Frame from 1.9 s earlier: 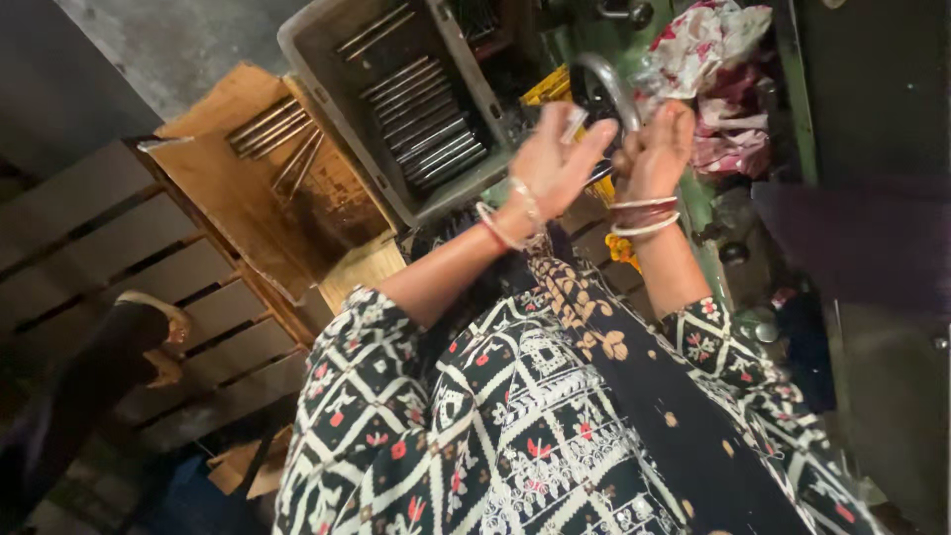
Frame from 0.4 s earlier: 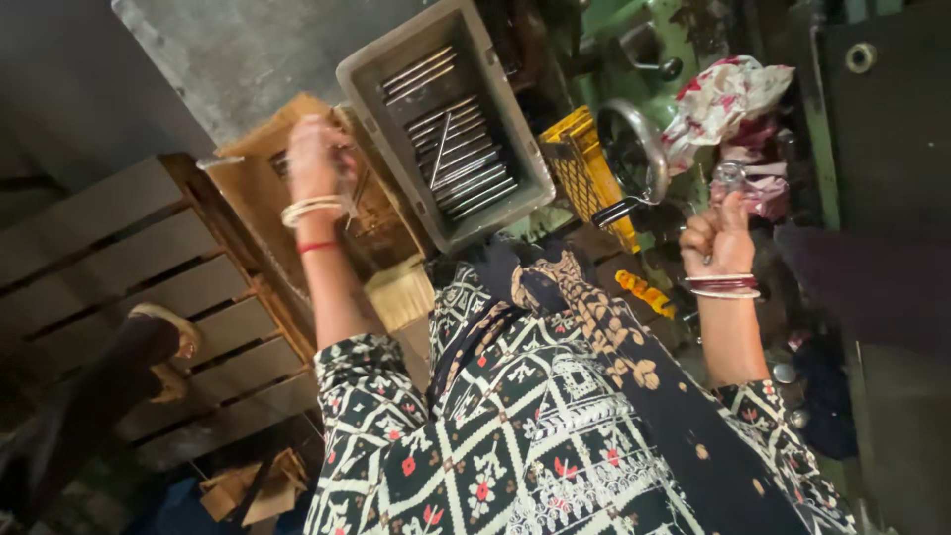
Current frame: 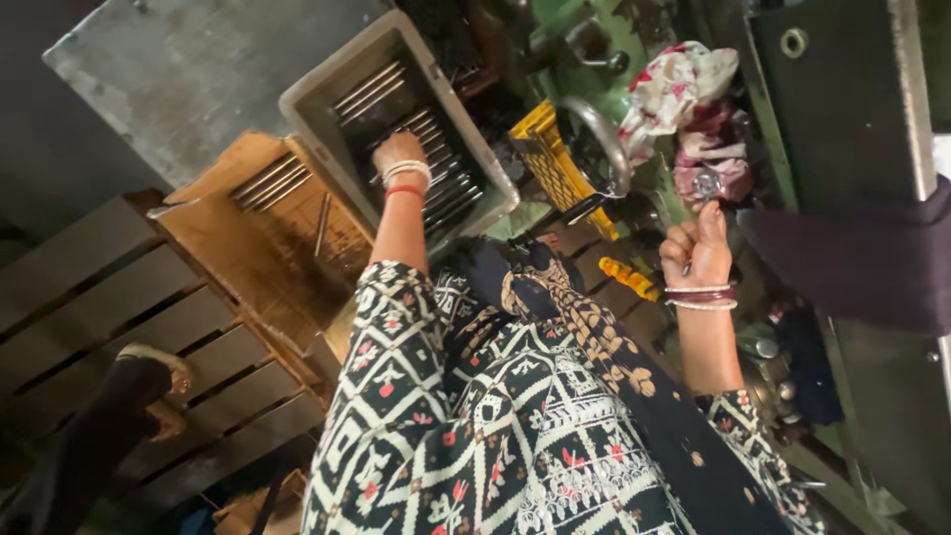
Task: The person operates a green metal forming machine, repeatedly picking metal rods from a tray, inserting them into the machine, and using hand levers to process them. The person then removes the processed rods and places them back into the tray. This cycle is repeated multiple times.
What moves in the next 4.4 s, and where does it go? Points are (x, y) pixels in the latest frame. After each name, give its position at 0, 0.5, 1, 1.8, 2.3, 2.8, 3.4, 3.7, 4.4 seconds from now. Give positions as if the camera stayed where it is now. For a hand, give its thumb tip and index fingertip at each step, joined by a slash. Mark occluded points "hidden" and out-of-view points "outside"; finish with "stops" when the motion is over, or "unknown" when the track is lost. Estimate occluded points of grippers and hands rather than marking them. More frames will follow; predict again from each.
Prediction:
metal ring clamp (lathe dog): (706, 186) (668, 185) (626, 146) (696, 228) (825, 298) (944, 184) outside outside outside
steel rod: hidden (452, 112) (632, 206) (764, 217) outside outside outside outside outside
left hand: (410, 136)/(413, 146) (463, 114)/(460, 114) (625, 168)/(640, 134) (726, 215)/(701, 214) (862, 307)/(834, 283) outside outside outside outside
right hand: (717, 206)/(707, 215) (673, 205)/(670, 213) (640, 165)/(622, 173) (672, 198)/(638, 234) (737, 292)/(720, 292) outside outside stops

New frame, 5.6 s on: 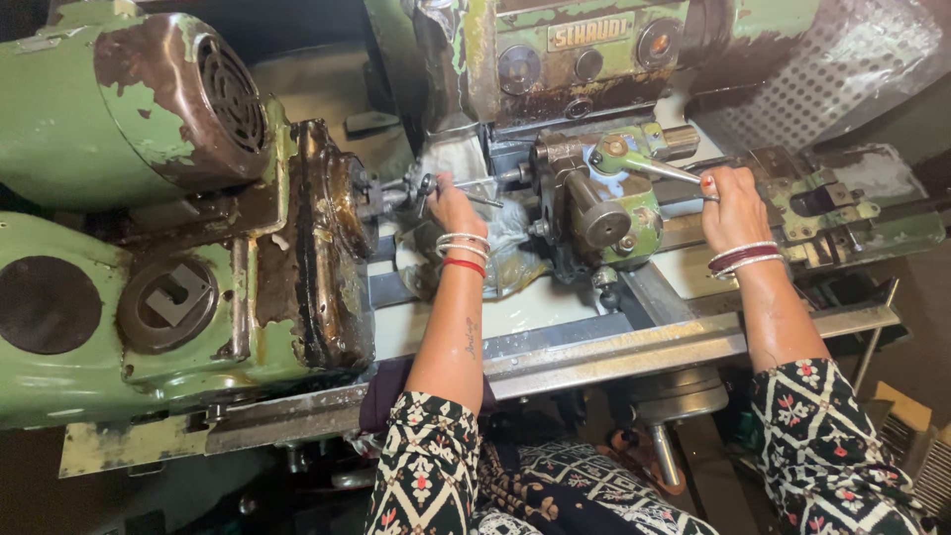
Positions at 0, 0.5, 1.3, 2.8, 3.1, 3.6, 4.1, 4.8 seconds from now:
metal ring clamp (lathe dog): (428, 186) (419, 189) (431, 193) (413, 198) (408, 199) (412, 194) (409, 194) hidden
metal ring clamp (lathe dog): hidden hidden hidden hidden hidden hidden (427, 227) (257, 361)
steel rod: (473, 199) (462, 191) (467, 197) (458, 185) (466, 184) (465, 185) (452, 186) (452, 186)
steel rod: (474, 181) (474, 181) (409, 215) (460, 204) (452, 204) (459, 203) (404, 252) (248, 393)
left hand: (439, 171)/(443, 169) (430, 169)/(433, 166) (440, 169)/(447, 178) (417, 171)/(425, 173) (408, 176)/(424, 168) (419, 170)/(424, 174) (478, 181)/(476, 190) (255, 408)/(231, 382)
right hand: (712, 187)/(707, 179) (711, 188)/(702, 186) (715, 177)/(719, 174) (711, 200)/(712, 169) (702, 197)/(708, 190) (709, 205)/(709, 182) (935, 310)/(942, 293) (618, 396)/(613, 387)

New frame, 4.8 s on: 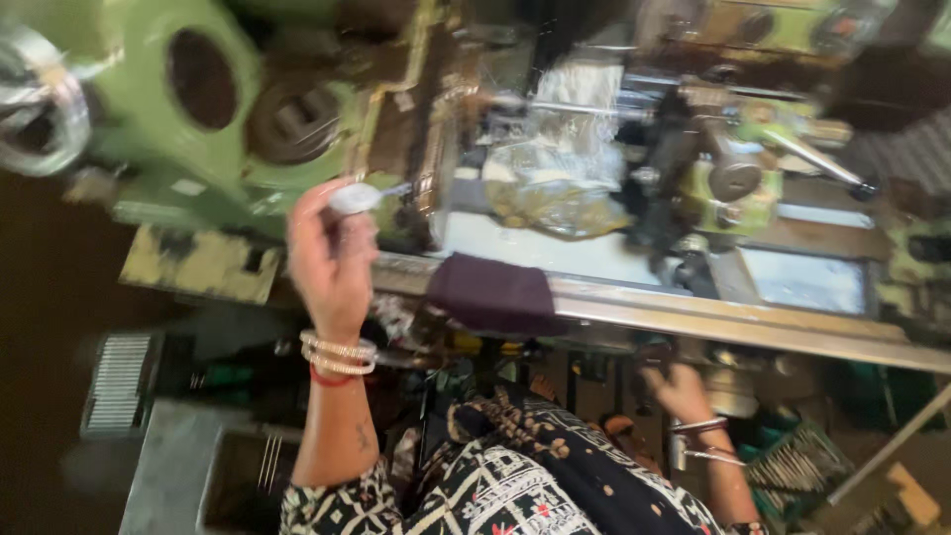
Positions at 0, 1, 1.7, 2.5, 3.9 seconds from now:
metal ring clamp (lathe dog): (357, 198) (329, 387) (419, 318) (447, 309) (339, 389)
steel rod: (342, 223) (284, 424) (316, 434) hidden hidden
steel rod: hidden outside outside outside (269, 468)
left hand: (357, 227)/(343, 197) (325, 397)/(305, 392) (324, 432)/(319, 424) outside (332, 409)/(322, 377)
right hand: (649, 364)/(646, 355) (340, 372)/(346, 384) (432, 315)/(435, 325) (460, 308)/(467, 313) (368, 381)/(375, 400)

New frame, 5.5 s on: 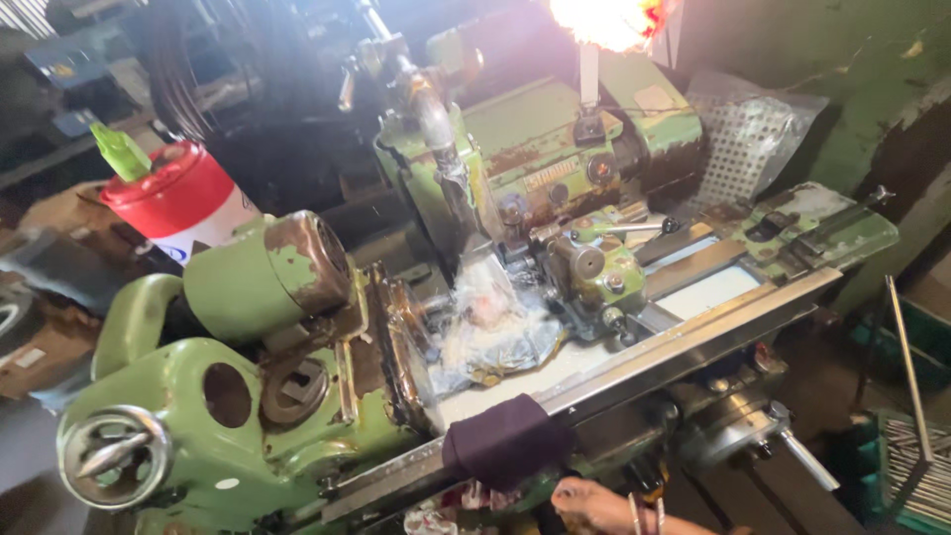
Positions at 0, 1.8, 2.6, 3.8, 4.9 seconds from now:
steel rod: hidden (495, 303) hidden (497, 276) (496, 281)
left hand: (451, 497)/(440, 523) (463, 285)/(472, 291) (485, 274)/(499, 273) (464, 273)/(473, 274) (463, 278)/(472, 278)
right hand: (547, 496)/(554, 503) (662, 239)/(654, 234) (668, 233)/(661, 231) (674, 237)/(684, 237) (678, 211)/(679, 212)

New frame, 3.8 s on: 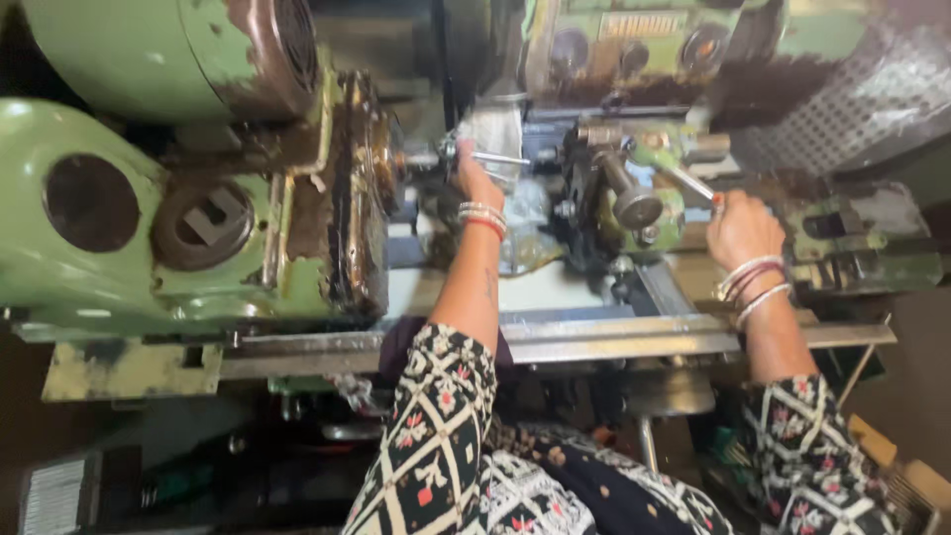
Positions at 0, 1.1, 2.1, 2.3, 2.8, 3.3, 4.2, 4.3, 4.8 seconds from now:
tailstock lever with black knob: (687, 178) (702, 165) (704, 173) stops
metal ring clamp (lathe dog): hidden (446, 156) (467, 160) (472, 161) (265, 430) (335, 427) (386, 356) (396, 349) (420, 322)
metal ring clamp (lathe dog): (450, 152) (429, 159) (449, 164) (449, 164) hidden hidden hidden hidden hidden
steel rod: hidden (490, 177) (500, 168) (502, 166) (235, 453) (334, 467) outside outside hidden
left hand: (457, 136)/(467, 139) (453, 140)/(464, 142) (541, 199)/(523, 180) (525, 186)/(505, 157) (270, 432)/(258, 431) (347, 447)/(316, 442) (348, 512)/(330, 525) (350, 509)/(337, 522) outside
right hand: (719, 205)/(728, 209) (743, 175)/(743, 175) (815, 339)/(816, 339) (734, 346)/(738, 345) (522, 406)/(524, 409) (348, 411)/(361, 420) (394, 351)/(398, 354) (406, 345)/(408, 343) (427, 315)/(439, 323)

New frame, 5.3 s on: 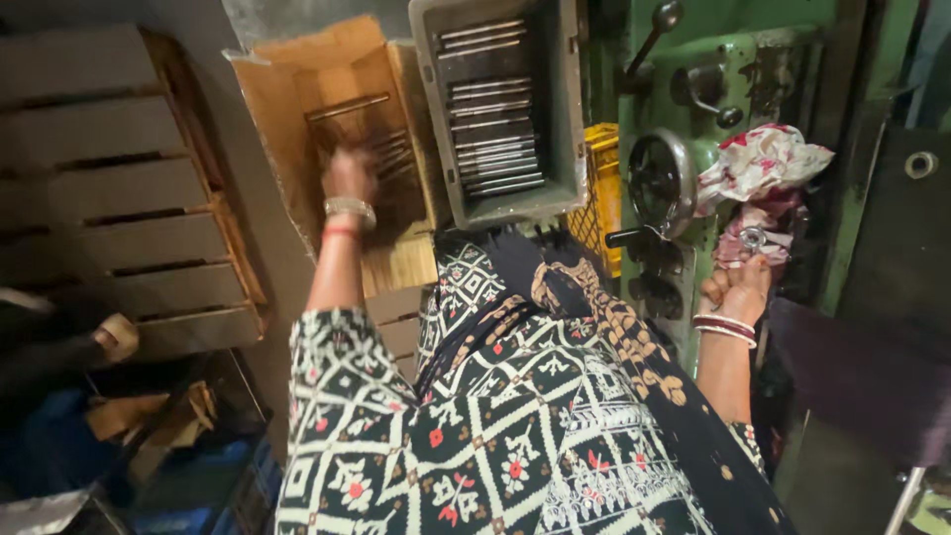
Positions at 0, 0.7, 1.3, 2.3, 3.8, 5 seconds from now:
tailstock lever with black knob: (925, 526) (925, 526) (925, 526) (925, 526) (923, 518) (904, 502)
metal ring clamp (lathe dog): (753, 241) (758, 200) (710, 161) (703, 261) outside outside
steel rod: (348, 107) (378, 105) (694, 170) (696, 210) (934, 352) hidden
left hand: (366, 157)/(375, 157) (393, 115)/(381, 114) (711, 181)/(728, 147) (720, 271)/(700, 256) outside outside
right hand: (762, 258)/(751, 261) (769, 207)/(753, 219) (710, 169)/(685, 188) (677, 241)/(641, 270) outside outside

